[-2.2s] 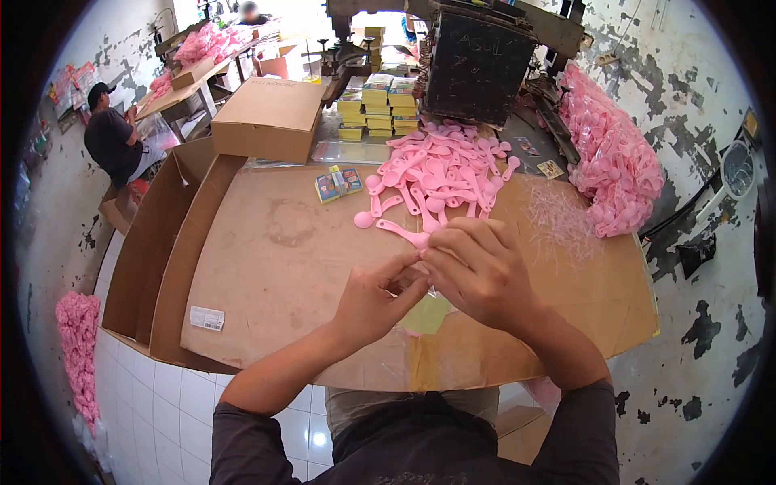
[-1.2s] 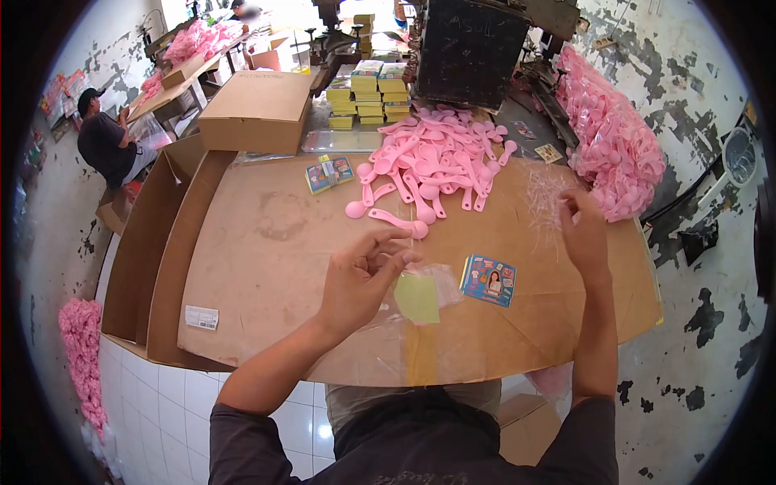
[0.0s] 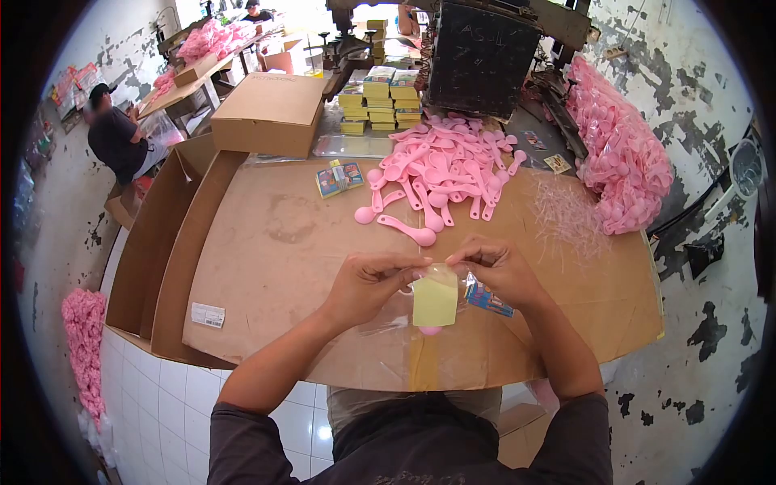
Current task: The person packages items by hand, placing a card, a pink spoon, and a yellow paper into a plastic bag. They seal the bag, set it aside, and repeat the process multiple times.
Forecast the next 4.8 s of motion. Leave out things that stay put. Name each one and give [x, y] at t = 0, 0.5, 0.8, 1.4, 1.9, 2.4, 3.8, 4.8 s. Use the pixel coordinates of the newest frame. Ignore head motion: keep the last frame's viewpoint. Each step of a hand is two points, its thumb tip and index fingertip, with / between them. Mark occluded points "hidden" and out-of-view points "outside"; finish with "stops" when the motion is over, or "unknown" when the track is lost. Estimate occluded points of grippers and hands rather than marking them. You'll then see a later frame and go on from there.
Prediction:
clear bag packed with card and pink spoon: [434, 299] [436, 296] [437, 293] [218, 153] hidden hidden hidden hidden
clear plastic bag: hidden hidden hidden [409, 304] [425, 300] [408, 296] [409, 297] [409, 283]
blue picture card with yellow back: [489, 297] [489, 297] [489, 297] [489, 297] [499, 288] [497, 284] [455, 259] [403, 287]
left hand: [416, 274]/[427, 262] [414, 273]/[426, 263] [415, 272]/[427, 259] [236, 190]/[251, 169] [421, 292]/[415, 273] [413, 278]/[411, 268] [419, 277]/[420, 246] [408, 262]/[411, 239]
right hand: [458, 267]/[449, 262] [459, 270]/[450, 262] [456, 274]/[446, 255] [495, 268]/[493, 243] [507, 288]/[505, 266] [511, 275]/[509, 263] [471, 255]/[462, 237] [417, 226]/[409, 203]

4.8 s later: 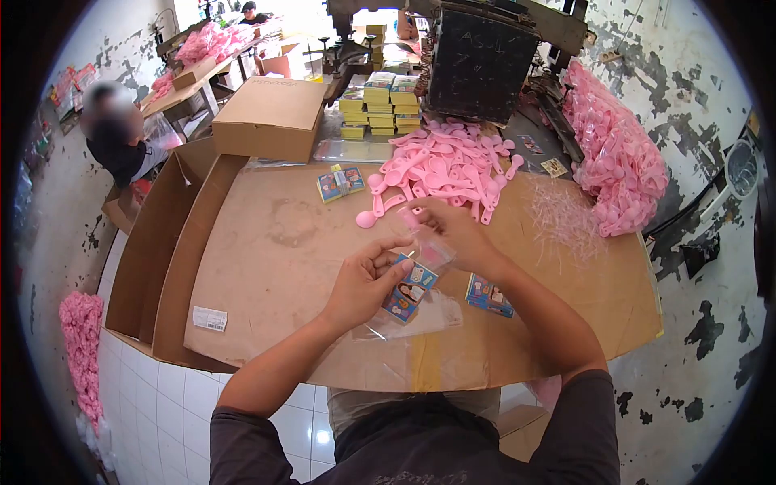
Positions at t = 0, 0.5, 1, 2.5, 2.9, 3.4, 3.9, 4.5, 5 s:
clear plastic bag: [412, 285] [416, 303] [432, 294] [422, 305] [428, 305] [433, 291] [436, 296] stops
blue picture card with yellow back: [410, 289] [419, 302] [430, 304] [421, 308] [433, 306] [435, 290] [441, 293] stops
pink plastic spoon: [410, 221] [436, 257] [436, 291] [416, 331] [425, 332] [432, 317] [432, 323] [433, 330] [432, 330]
left hand: [411, 265]/[413, 243] [420, 273]/[427, 263] [419, 276]/[424, 246] [412, 267]/[419, 251] [414, 266]/[415, 241] [416, 267]/[422, 255] [419, 271]/[426, 263] stops
right hand: [418, 230]/[410, 207] [447, 251]/[448, 218] [456, 274]/[449, 265] [565, 214]/[557, 212] [544, 237]/[545, 216] [445, 277]/[438, 258] [451, 273]/[444, 265] [460, 270]/[450, 267] [454, 272]/[444, 254]

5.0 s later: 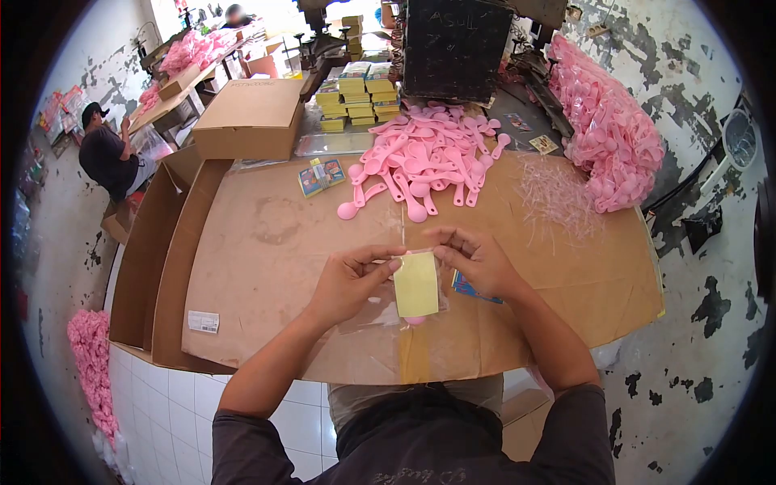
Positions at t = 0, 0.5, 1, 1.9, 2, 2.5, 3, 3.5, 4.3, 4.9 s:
clear plastic bag: [417, 285] [371, 253] hidden hidden hidden hidden hidden hidden hidden hidden
blue picture card with yellow back: [417, 285] [371, 256] hidden hidden hidden hidden hidden hidden hidden hidden
pink plastic spoon: [415, 320] [381, 295] hidden hidden hidden hidden hidden hidden hidden hidden
clear plastic bag: hidden [389, 305] [404, 302] [388, 294] [388, 293] [387, 301] [404, 293] [391, 295] [392, 302] [407, 296]
blue picture card with yellow back: [470, 287] [470, 287] [481, 276] [444, 237] [447, 232] [434, 254] [412, 274] [394, 283] [395, 289] [394, 307]
pink plastic spoon: hidden hidden hidden hidden hidden hidden hidden [470, 191] [437, 259] [407, 302]
left hand: [395, 264]/[402, 253] [331, 248]/[335, 234] [395, 288]/[393, 268] [398, 261]/[401, 262] [400, 263]/[403, 265] [406, 273]/[407, 273] [410, 276]/[412, 274] [406, 272]/[408, 269] [406, 275]/[412, 265] [401, 276]/[413, 260]
right hand: [434, 259]/[424, 241] [441, 258]/[434, 237] [487, 273]/[487, 254] [456, 241]/[455, 218] [458, 238]/[459, 214] [447, 253]/[448, 226] [435, 266]/[435, 253] [475, 188]/[474, 175] [469, 240]/[460, 233] [427, 272]/[418, 267]

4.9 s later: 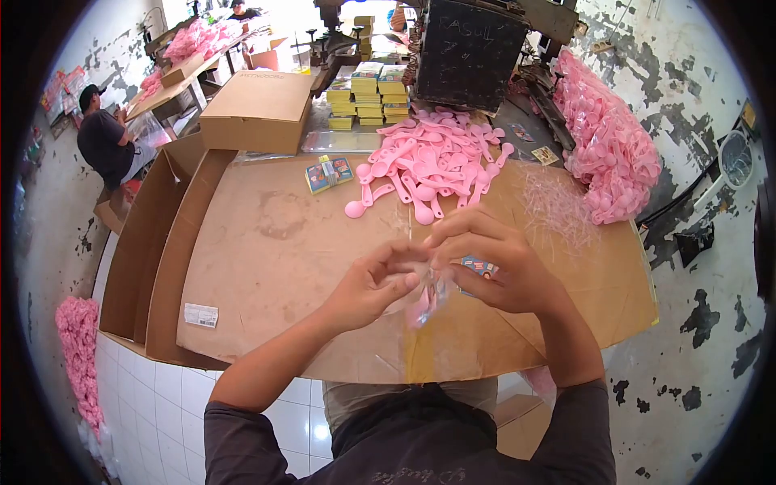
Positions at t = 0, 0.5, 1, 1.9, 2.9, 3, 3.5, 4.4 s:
clear plastic bag: [427, 295] [423, 291] [420, 309] [419, 328] [419, 292] [420, 287] [428, 291] [423, 271]
blue picture card with yellow back: [426, 303] [425, 291] [420, 311] [419, 328] [419, 292] [420, 287] [428, 293] [423, 271]
pink plastic spoon: [423, 301] [419, 304] [413, 323] [402, 353] [417, 321] [419, 318] [428, 322] [426, 304]
left hand: [417, 275]/[427, 260] [415, 276]/[428, 267] [416, 275]/[420, 259] [423, 288]/[430, 259] [406, 260]/[415, 248] [404, 258]/[414, 246] [403, 271]/[415, 261] [411, 267]/[414, 249]
right hand: [446, 272]/[439, 266] [436, 273]/[432, 262] [437, 261]/[437, 245] [441, 270]/[442, 249] [437, 275]/[430, 257] [438, 266]/[430, 254] [451, 264]/[440, 259] [443, 278]/[432, 251]

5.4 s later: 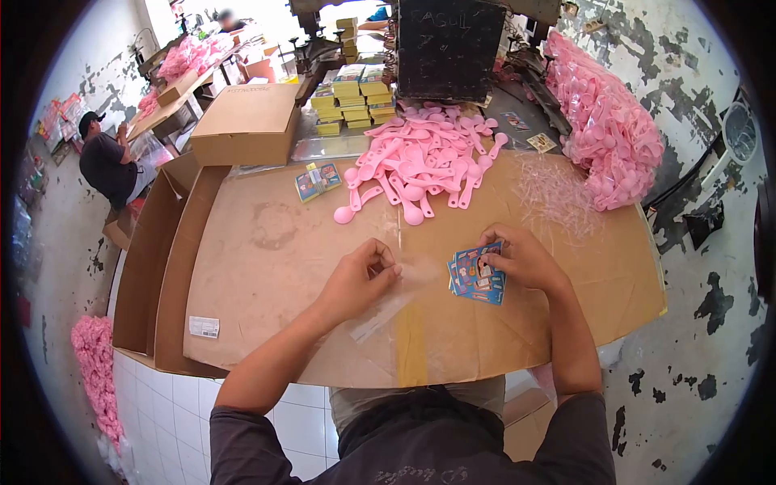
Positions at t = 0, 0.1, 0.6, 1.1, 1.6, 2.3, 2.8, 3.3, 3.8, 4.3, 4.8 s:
clear plastic bag: [390, 301] [392, 296] [387, 305] [395, 322] [397, 299] [389, 307] [394, 304] [406, 295] [401, 304] [399, 303] [397, 313]
blue picture card with yellow back: [480, 268] [477, 267] [456, 258] [436, 268] [405, 288] [405, 285] [409, 289] [411, 297] [404, 307] [401, 303] [399, 312]
pink plastic spoon: hidden hidden hidden hidden [458, 190] [444, 232] [402, 298] [404, 289] [401, 331] hidden hidden
left hand: [399, 276]/[391, 263] [398, 274]/[394, 256] [406, 272]/[402, 246] [417, 288]/[418, 261] [409, 282]/[410, 257] [408, 280]/[411, 262] [409, 283]/[417, 267] [397, 292]/[407, 250] [398, 280]/[405, 257] [391, 273]/[400, 251] [395, 283]/[401, 258]
right hand: [487, 260]/[487, 246] [485, 255]/[484, 243] [465, 256]/[461, 241] [444, 270]/[445, 248] [441, 264]/[435, 260] [453, 206]/[453, 184] [430, 249]/[425, 228] [420, 270]/[410, 256] [420, 251]/[401, 229] [403, 264]/[396, 250] [401, 266]/[396, 252]

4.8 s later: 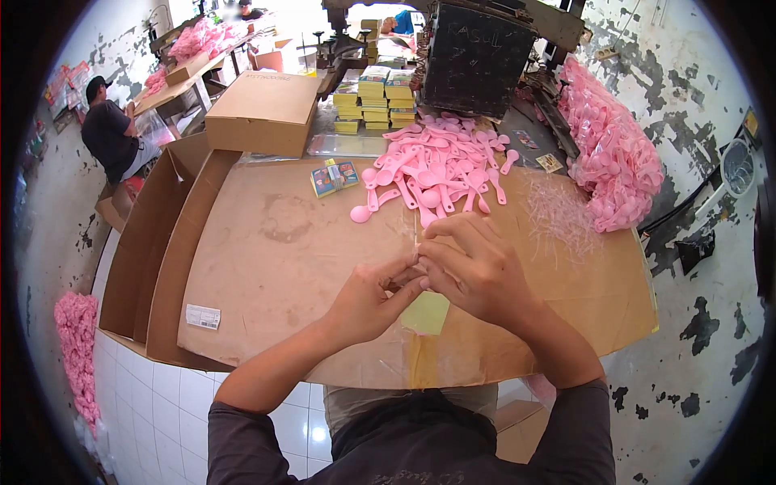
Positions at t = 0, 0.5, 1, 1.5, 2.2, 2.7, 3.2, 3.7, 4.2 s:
clear plastic bag: [426, 313] [421, 310] [428, 302] [431, 290] [432, 292] [431, 283] [195, 229] hidden hidden
blue picture card with yellow back: [426, 313] [421, 312] [428, 302] [431, 290] [432, 292] [431, 283] [191, 226] hidden hidden
pink plastic spoon: hidden hidden hidden [431, 316] [432, 322] [435, 314] [213, 231] hidden hidden
left hand: [423, 284]/[428, 260] [417, 276]/[425, 250] [418, 268]/[423, 243] [417, 264]/[423, 251] [413, 266]/[424, 260] [411, 263]/[419, 248] [185, 252]/[203, 229] [322, 207]/[308, 173] [325, 155]/[326, 141]
right hand: [433, 268]/[433, 254] [498, 216]/[500, 218] [544, 229]/[544, 200] [449, 267]/[443, 255] [457, 268]/[449, 263] [444, 288]/[435, 262] [484, 272]/[475, 244] [495, 249]/[493, 246] [491, 248]/[492, 247]

